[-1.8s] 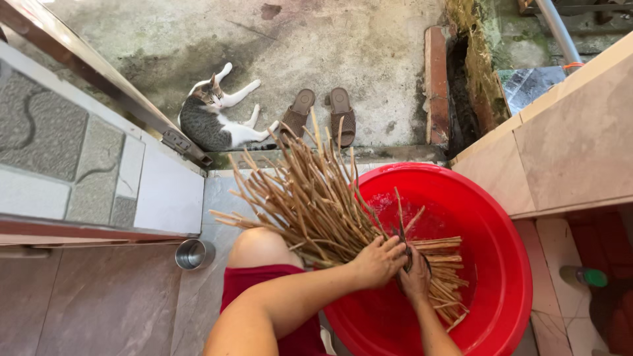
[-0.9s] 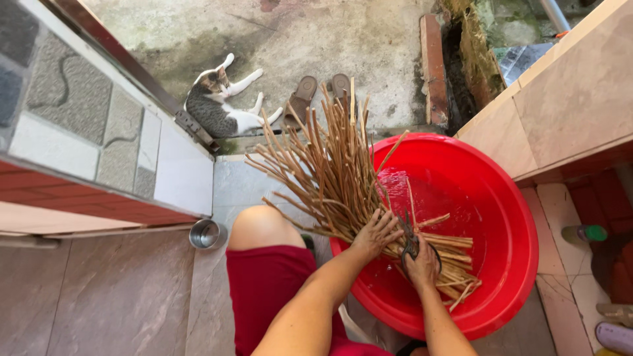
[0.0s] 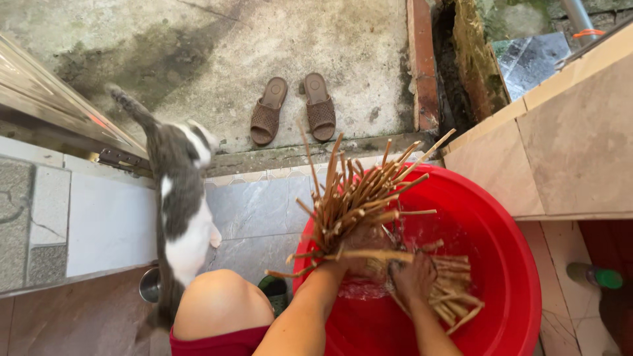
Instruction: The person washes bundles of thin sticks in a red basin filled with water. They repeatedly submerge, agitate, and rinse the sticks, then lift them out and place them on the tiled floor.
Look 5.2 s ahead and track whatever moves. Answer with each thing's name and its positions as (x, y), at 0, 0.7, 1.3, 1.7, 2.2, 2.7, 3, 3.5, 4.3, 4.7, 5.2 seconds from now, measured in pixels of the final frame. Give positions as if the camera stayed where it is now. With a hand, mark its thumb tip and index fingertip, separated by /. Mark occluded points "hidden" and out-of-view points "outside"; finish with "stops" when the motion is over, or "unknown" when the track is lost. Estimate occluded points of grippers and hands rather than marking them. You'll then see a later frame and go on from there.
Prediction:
large bundle of dried stalks: (371, 237) (367, 252) (356, 252) (351, 253) (346, 256) (350, 269) (363, 263) (362, 262) (351, 259) (354, 267) (345, 261)
dark metal scissors: (400, 247) (398, 264) (399, 262) (410, 270) (591, 349) outside outside outside hidden hidden hidden
flat straw binding strip: hidden hidden hidden hidden (393, 296) (401, 316) (416, 313) (420, 315) (378, 306) (374, 321) (365, 318)
left hand: (372, 283)/(383, 243) (371, 305)/(383, 259) (370, 290)/(380, 248) (372, 303)/(380, 260) (371, 305)/(380, 267) (375, 303)/(372, 293) (384, 310)/(385, 293) (385, 268)/(372, 235) (377, 258)/(376, 226) (375, 226)/(372, 212) (390, 264)/(384, 222)
right hand: (392, 262)/(412, 242) (395, 282)/(412, 262) (392, 272)/(408, 256) (407, 283)/(422, 265) (557, 322)/(578, 316) (517, 351)/(510, 352) outside (459, 273)/(476, 265) (386, 279)/(395, 280) (375, 288)/(383, 286) (378, 291)/(385, 289)

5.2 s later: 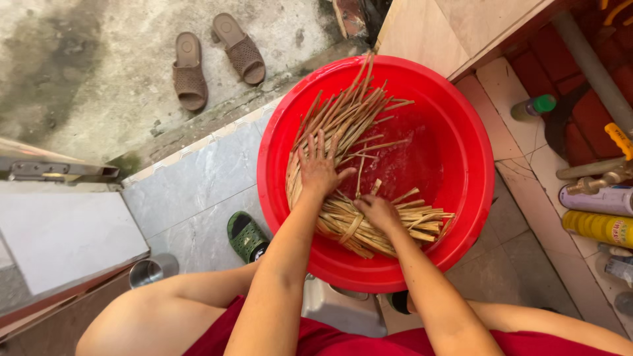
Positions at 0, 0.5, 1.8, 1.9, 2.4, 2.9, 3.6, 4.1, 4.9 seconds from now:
large bundle of dried stalks: (315, 188) (318, 185) (335, 175) (334, 173) (333, 171) (325, 178) (334, 173) (330, 205) (340, 198)
flat straw binding strip: (352, 227) (346, 219) hidden hidden hidden hidden hidden (377, 214) (385, 170)
left hand: (353, 171)/(333, 136) (348, 171)/(334, 139) (336, 158)/(321, 126) (333, 157)/(321, 126) (336, 158)/(324, 127) (347, 225)/(360, 178) (352, 213)/(355, 170) (373, 231)/(358, 193) (386, 199)/(377, 161)
right hand: (354, 200)/(362, 197) (339, 141)/(343, 116) (338, 208)/(334, 168) (333, 202)/(332, 163) (334, 199)/(338, 168) (342, 217)/(354, 181) (344, 203)/(358, 181) (407, 179)/(409, 168) (385, 172)/(406, 161)

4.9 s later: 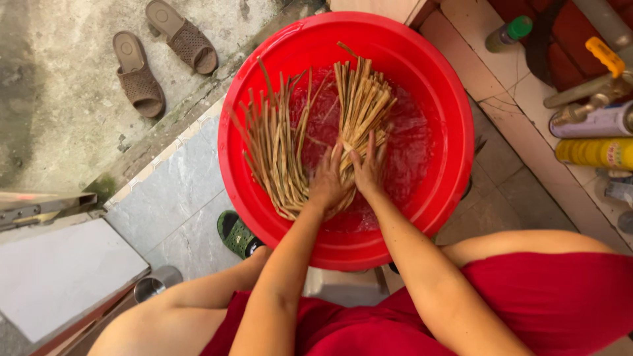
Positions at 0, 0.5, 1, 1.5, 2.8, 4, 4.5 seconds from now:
large bundle of dried stalks: (312, 188) (318, 182) (329, 197) (349, 177) (328, 132) (265, 155) (263, 142)
flat straw binding strip: (351, 148) (355, 154) (359, 159) (361, 154) (311, 176) (272, 192) (275, 178)
left hand: (358, 179)/(339, 142) (353, 169)/(334, 142) (358, 186)/(341, 154) (360, 173)/(339, 123) (342, 150)/(265, 99) (246, 167)/(237, 118) (253, 169)/(240, 121)
right hand: (352, 150)/(374, 132) (345, 157)/(366, 134) (389, 154)/(392, 153) (402, 134)/(390, 108) (352, 145)/(353, 82) (311, 173)/(303, 157) (313, 149)/(323, 133)

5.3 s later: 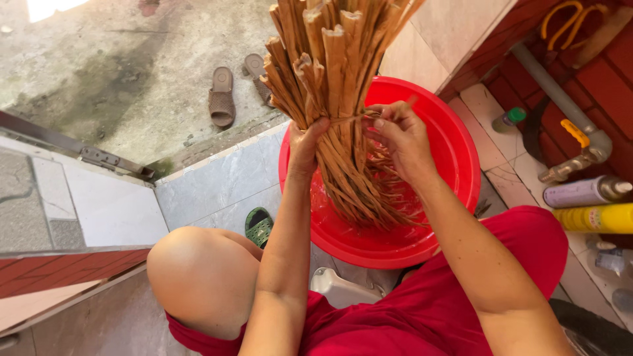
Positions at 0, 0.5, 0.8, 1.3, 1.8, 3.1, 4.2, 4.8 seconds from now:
large bundle of dried stalks: (336, 114) (278, 86) (80, 70) (144, 147) (203, 174) (206, 206) (222, 185) (234, 178)
flat straw binding strip: (343, 120) (283, 127) (250, 131) (201, 138) (235, 162) (221, 172) stops
left hand: (324, 121)/(322, 102) (305, 74)/(295, 40) unknown
right hand: (382, 123)/(388, 119) (365, 63)/(372, 49) outside (218, 150)/(223, 147) (252, 177)/(253, 170) (230, 189)/(226, 188) (266, 163)/(260, 161) (266, 164)/(259, 163)

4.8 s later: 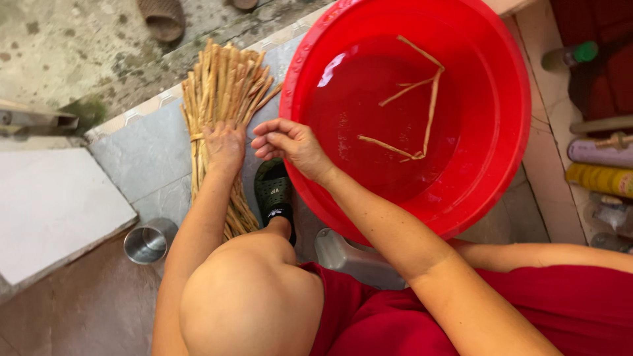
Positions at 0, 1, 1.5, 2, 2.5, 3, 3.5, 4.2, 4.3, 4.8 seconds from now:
small bunch of dried stalks: hidden hidden hidden hidden (200, 163) (171, 154) outside (393, 146) (377, 163) (385, 156)
flat straw binding strip: (197, 136) (197, 148) (165, 145) (148, 113) stops
left hand: (239, 135)/(240, 133) (235, 156)/(234, 150) (126, 122)/(128, 115) (163, 153)/(146, 150) (220, 172)/(193, 161) (190, 177)/(176, 167) (25, 155)/outside (388, 157)/(383, 144) (376, 177)/(368, 166) (393, 102)/(375, 115)
right hand: (271, 135)/(260, 132) (272, 135)/(260, 134) (275, 132)/(263, 132) (275, 130)/(264, 130) (275, 131)/(264, 129) (274, 132)/(262, 130) (281, 163)/(265, 134) (434, 114)/(428, 113) (402, 127)/(397, 130) (421, 106)/(410, 102)

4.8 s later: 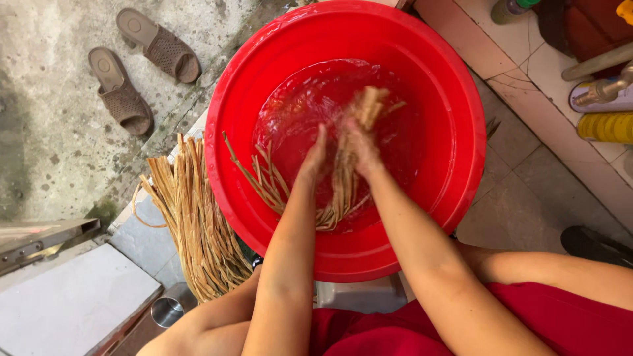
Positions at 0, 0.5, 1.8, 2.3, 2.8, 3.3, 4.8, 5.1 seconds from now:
small bunch of dried stalks: (343, 178) (321, 164) (306, 165) (292, 154) (350, 168) (325, 151) (281, 159) (277, 152)
left hand: (327, 126)/(328, 135) (294, 120)/(320, 104) (298, 150)/(317, 134) (283, 142)/(302, 122) (299, 155)/(318, 162) (308, 148)/(327, 136) (298, 152)/(310, 153) (298, 152)/(314, 151)
right hand: (351, 121)/(352, 114) (300, 118)/(315, 92) (291, 157)/(299, 132) (298, 149)/(303, 128) (398, 131)/(396, 137) (327, 137)/(335, 123) (361, 141)/(362, 139) (305, 166)/(310, 150)

